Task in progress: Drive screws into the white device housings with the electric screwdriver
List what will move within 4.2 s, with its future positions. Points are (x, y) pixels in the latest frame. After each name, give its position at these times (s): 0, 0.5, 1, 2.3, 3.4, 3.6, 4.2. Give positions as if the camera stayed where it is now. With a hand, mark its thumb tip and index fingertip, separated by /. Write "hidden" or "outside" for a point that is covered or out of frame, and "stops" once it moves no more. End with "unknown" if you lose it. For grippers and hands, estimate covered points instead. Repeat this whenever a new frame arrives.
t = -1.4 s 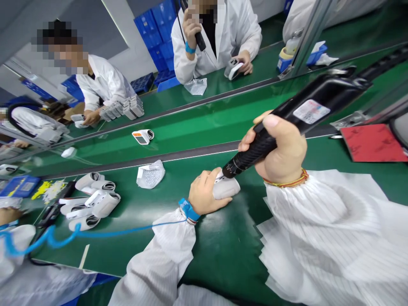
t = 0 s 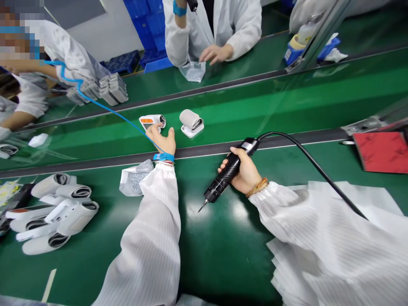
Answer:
black electric screwdriver: (230, 170) (230, 171) (231, 170) (234, 168) (260, 167) (263, 169) (264, 171)
white wrist monitor with grey cuff: (152, 122) (164, 119) (177, 118) (200, 175) stops
left hand: (172, 130)/(164, 124) (183, 124)/(169, 112) (181, 125)/(168, 114) (144, 176)/(143, 180) (213, 214)/(200, 213) stops
right hand: (231, 148)/(231, 155) (231, 147)/(230, 156) (230, 148)/(230, 155) (232, 147)/(232, 154) (262, 145)/(251, 151) (261, 147)/(254, 152) (260, 156)/(251, 155)

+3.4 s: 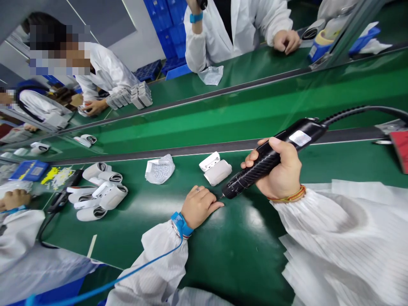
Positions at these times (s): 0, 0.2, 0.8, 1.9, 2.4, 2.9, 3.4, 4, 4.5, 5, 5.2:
black electric screwdriver: (271, 158) (272, 158) (273, 159) (286, 163) (347, 142) outside outside (387, 134) (373, 135) (362, 130) (327, 131)
white wrist monitor with grey cuff: (215, 168) (215, 168) (215, 168) (215, 168) (215, 168) (219, 166) (236, 188) (242, 192) (245, 192) (242, 188) (215, 162)
left hand: (225, 204)/(213, 203) (225, 204)/(213, 204) (225, 205)/(214, 204) (226, 202)/(215, 201) (217, 195)/(195, 167) (227, 180)/(207, 150) (239, 199)/(231, 172) (242, 201)/(236, 175) (242, 202)/(238, 175) (239, 199)/(231, 169) (219, 175)/(202, 150)
right hand: (272, 138)/(263, 144) (271, 139)/(264, 144) (269, 145)/(262, 147) (266, 161)/(260, 153) (360, 122)/(329, 124) unknown

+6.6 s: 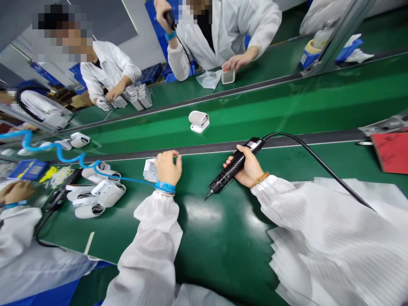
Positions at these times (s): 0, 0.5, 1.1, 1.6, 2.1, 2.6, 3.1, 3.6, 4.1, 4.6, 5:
black electric screwdriver: (235, 165) (236, 165) (239, 163) (248, 157) stops
left hand: (180, 156)/(178, 155) (166, 167)/(164, 168) (161, 166)/(161, 167) (207, 188)/(205, 190) (209, 187)/(207, 190) (209, 185)/(206, 189) (216, 191)/(210, 171) unknown
right hand: (237, 146)/(235, 153) (237, 146)/(236, 153) (242, 143)/(240, 151) (255, 137)/(250, 146) (255, 138)/(249, 146) (254, 139)/(248, 147) stops

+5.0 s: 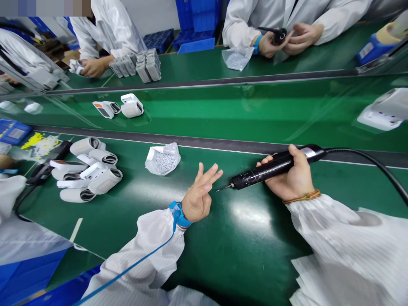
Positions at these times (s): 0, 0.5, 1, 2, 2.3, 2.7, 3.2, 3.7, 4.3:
black electric screwdriver: (276, 166) (277, 166) (277, 166) (275, 166) (276, 166) (275, 167) (330, 164) hidden hidden
white wrist monitor with grey cuff: (132, 106) (132, 106) (132, 106) (132, 106) (132, 106) (194, 101) (262, 185) (272, 215) (274, 222)
left hand: (207, 188)/(216, 177) (217, 202)/(240, 208) (220, 197)/(237, 195) (204, 167)/(207, 150) (181, 121)/(175, 92) (187, 115)/(178, 92) (223, 187)/(226, 153) (243, 213)/(238, 179) (249, 222)/(246, 188)
right hand: (290, 145)/(278, 154) (292, 145)/(278, 154) (291, 145)/(279, 154) (289, 144)/(278, 153) (289, 144)/(277, 154) (288, 143)/(278, 153) (379, 126)/(341, 141) unknown

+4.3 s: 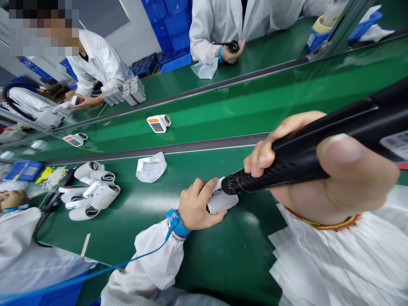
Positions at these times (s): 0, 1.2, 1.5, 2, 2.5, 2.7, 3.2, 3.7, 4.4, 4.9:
black electric screwdriver: (322, 146) (296, 151) (297, 153) (299, 148) (301, 144) (311, 130) (251, 153) (248, 152) (250, 154) (247, 157)
white wrist monitor with grey cuff: (221, 197) (221, 196) (220, 196) (223, 196) (223, 198) (221, 196) (196, 124) (216, 104) stops
white wrist monitor with grey cuff: (159, 123) (159, 123) (159, 123) (159, 123) (159, 123) (159, 123) (159, 123) (267, 100) (206, 170) (204, 170)
left hand: (225, 208)/(217, 179) (226, 208)/(219, 179) (226, 208)/(219, 180) (227, 208)/(221, 179) (226, 208)/(220, 180) (222, 208)/(217, 177) (189, 121)/(186, 126) (248, 98)/(239, 92) (199, 167)/(198, 164) (159, 172)/(158, 172)

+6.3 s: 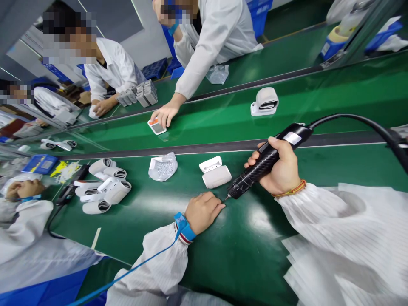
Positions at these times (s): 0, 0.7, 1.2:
black electric screwdriver: (269, 160) (354, 145) hidden
white wrist monitor with grey cuff: (215, 172) (215, 172) (243, 198)
left hand: (224, 205)/(219, 205) (227, 188)/(203, 155) (251, 216)/(242, 182)

